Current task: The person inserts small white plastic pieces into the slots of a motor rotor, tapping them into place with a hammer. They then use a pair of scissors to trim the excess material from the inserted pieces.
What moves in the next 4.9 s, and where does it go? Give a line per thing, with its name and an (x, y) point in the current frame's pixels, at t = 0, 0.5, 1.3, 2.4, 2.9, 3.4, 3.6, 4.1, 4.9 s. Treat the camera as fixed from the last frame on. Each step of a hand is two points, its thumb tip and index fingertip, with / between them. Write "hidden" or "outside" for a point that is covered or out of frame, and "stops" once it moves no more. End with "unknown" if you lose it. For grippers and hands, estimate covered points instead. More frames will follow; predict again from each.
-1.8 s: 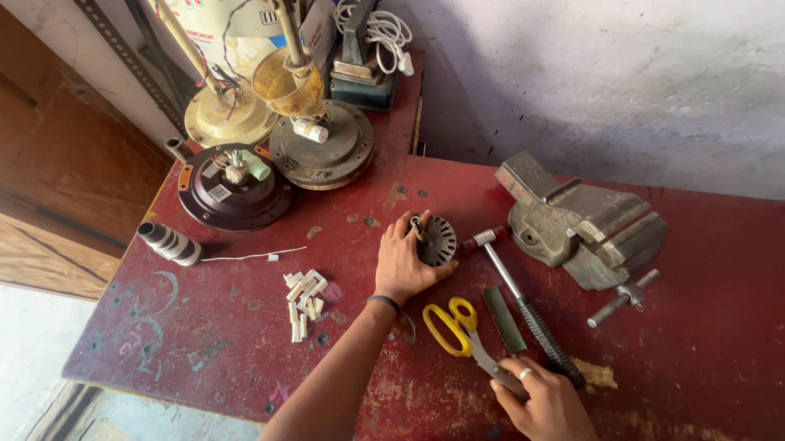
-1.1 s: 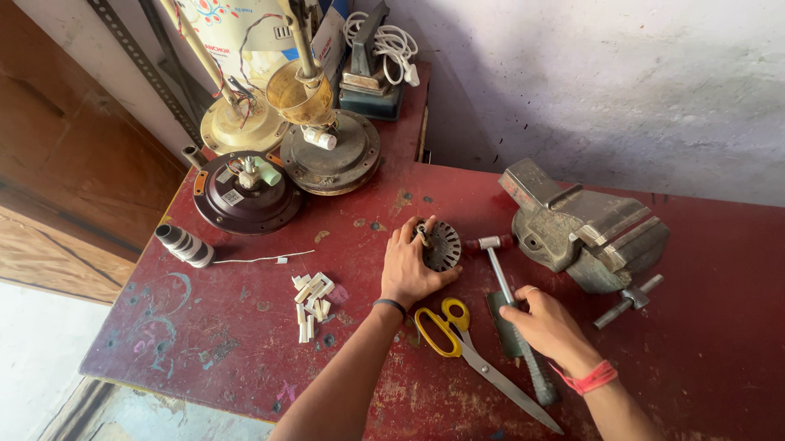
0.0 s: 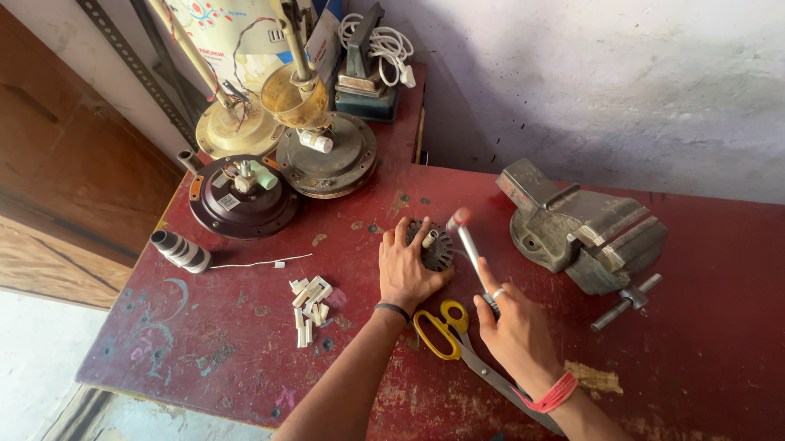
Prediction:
right hand: (480, 302)/(485, 256) (485, 301)/(503, 273) (472, 302)/(475, 263) (472, 292)/(473, 255) (478, 294)/(479, 259) (478, 293)/(479, 257) (474, 291)/(475, 254) (473, 296)/(472, 261) (487, 298)/(495, 261)

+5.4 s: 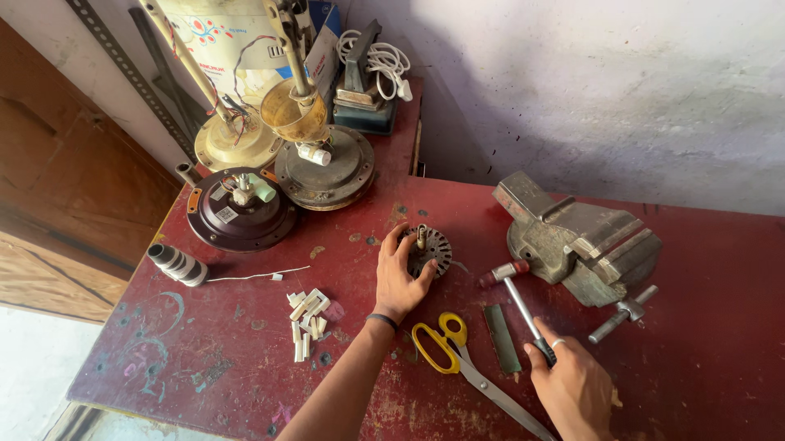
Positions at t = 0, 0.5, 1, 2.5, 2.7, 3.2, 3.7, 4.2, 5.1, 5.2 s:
slotted metal motor rotor with shaft: (427, 251) (427, 253) (427, 249) (420, 224) (420, 226) (420, 229) (419, 229) (418, 229) (418, 235) (418, 236)
dark green sandpaper strip: (502, 338) (502, 338) (492, 318) (408, 173) (413, 185) (418, 202) (410, 193) (418, 203) (407, 202) (408, 205)
left hand: (434, 263)/(416, 236) (424, 261)/(410, 232) (441, 249)/(410, 227) (408, 208)/(405, 204) (403, 209)/(403, 206) (403, 211)/(404, 207) (400, 211)/(402, 207) (405, 205)/(404, 207) (410, 201)/(407, 213) (417, 204)/(410, 215)
right hand: (532, 351)/(542, 328) (481, 346)/(490, 317) (473, 353)/(479, 333) (436, 222)/(449, 203) (434, 227)/(444, 210) (433, 223)/(451, 210) (440, 233)/(441, 213) (445, 236)/(457, 217) (433, 233)/(438, 226) (438, 241)/(441, 230)

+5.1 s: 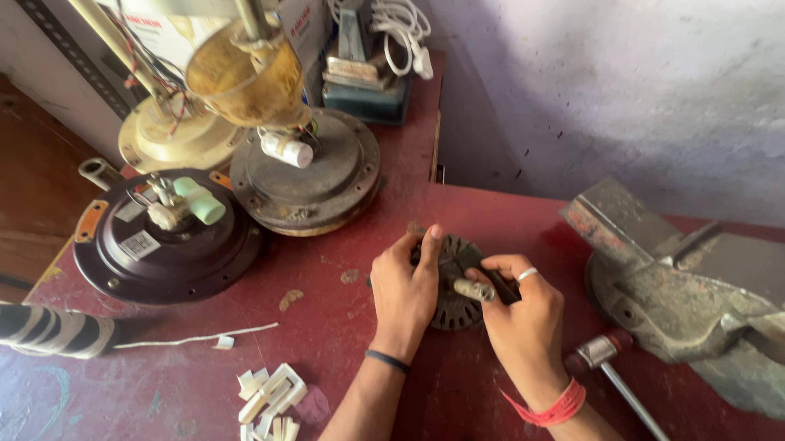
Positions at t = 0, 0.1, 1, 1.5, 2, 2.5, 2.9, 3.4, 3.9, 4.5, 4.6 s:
dark green sandpaper strip: (494, 281) (486, 276) (470, 270) (470, 271) (475, 307) (468, 270) (473, 304) hidden hidden hidden hidden
right hand: (477, 279)/(485, 268) (483, 290)/(488, 273) (487, 289)/(477, 264) (488, 287)/(476, 264) (479, 287)/(474, 270) (482, 285)/(471, 265) (477, 286)/(477, 277) (481, 286)/(473, 266) (476, 293)/(477, 280) (471, 293)/(467, 282) (468, 288)/(491, 304)

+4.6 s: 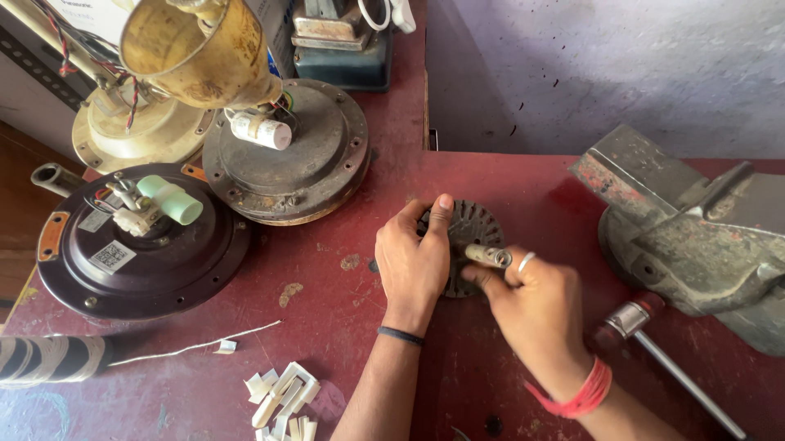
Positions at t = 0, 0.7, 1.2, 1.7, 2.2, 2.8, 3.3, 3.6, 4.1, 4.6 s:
left hand: (447, 194)/(438, 217) (452, 199)/(441, 219) (452, 199)/(442, 221) (451, 197)/(439, 217) (450, 199)/(436, 219) (450, 198)/(439, 219) (450, 197)/(438, 217) (450, 199)/(438, 223) (449, 197)/(438, 214) (442, 233)/(481, 192)
right hand: (478, 261)/(504, 276) (474, 265)/(498, 276) (471, 269)/(505, 284) (469, 272)/(502, 281) (468, 269)/(509, 284) (469, 280)/(491, 288) (474, 269)/(503, 281) (470, 271)/(499, 283) (471, 270)/(495, 279) (482, 259)/(505, 273)

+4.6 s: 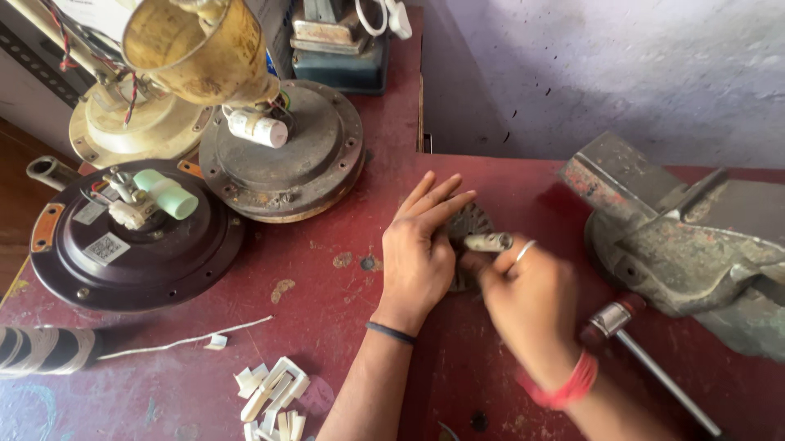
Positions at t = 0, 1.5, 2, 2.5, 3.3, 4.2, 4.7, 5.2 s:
slotted metal motor rotor with shaft: (460, 241) (400, 213) (419, 208) (423, 208) (426, 211) (429, 209) (433, 209) (443, 211)
dark green sandpaper strip: hidden (524, 245) (483, 252) (474, 275) (476, 281) (486, 283) (496, 280) (492, 267)
left hand: (432, 232)/(470, 192) (397, 199)/(374, 184) (431, 197)/(413, 190) (436, 199)/(418, 191) (433, 200)/(421, 201) (441, 200)/(423, 201) (444, 202)/(425, 202) (456, 206)/(436, 202)
right hand: (471, 258)/(493, 272) (538, 237)/(546, 237) (468, 259)/(489, 250) (479, 245)/(466, 262) (475, 256)/(473, 292) (492, 278)/(510, 294) (495, 287)/(516, 307) (476, 273)/(490, 298)

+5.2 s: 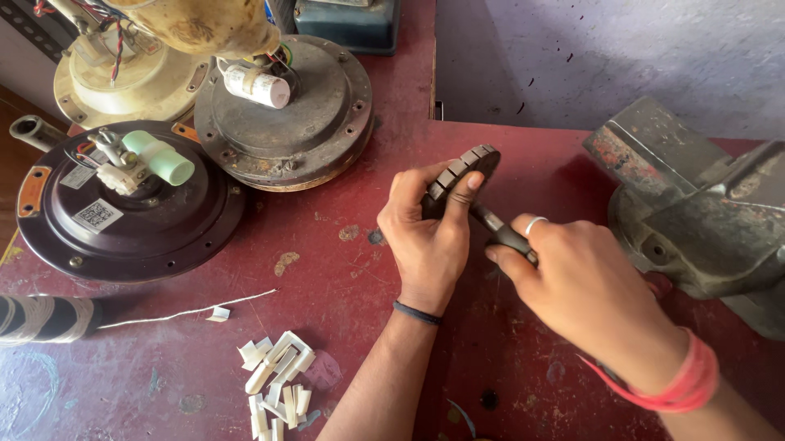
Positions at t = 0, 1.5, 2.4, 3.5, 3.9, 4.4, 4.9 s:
slotted metal motor rotor with shaft: (461, 181) (493, 174) (490, 179) (503, 173) (508, 180) (506, 188) (516, 198)
dark green sandpaper strip: (510, 243) (518, 252) (535, 264) (518, 215) (532, 241) (521, 256) (522, 256)
left hand: (477, 175)/(454, 171) (438, 177)/(471, 147) (418, 197)/(480, 133) (462, 193)/(471, 148) (459, 197)/(481, 155) (460, 195)/(476, 157) (466, 199)/(489, 161)
right hand: (493, 249)/(506, 276) (521, 214)/(500, 251) (535, 216)/(524, 258) (501, 218)/(516, 197) (530, 197)/(503, 228) (518, 209)/(492, 229) (527, 201)/(489, 224)

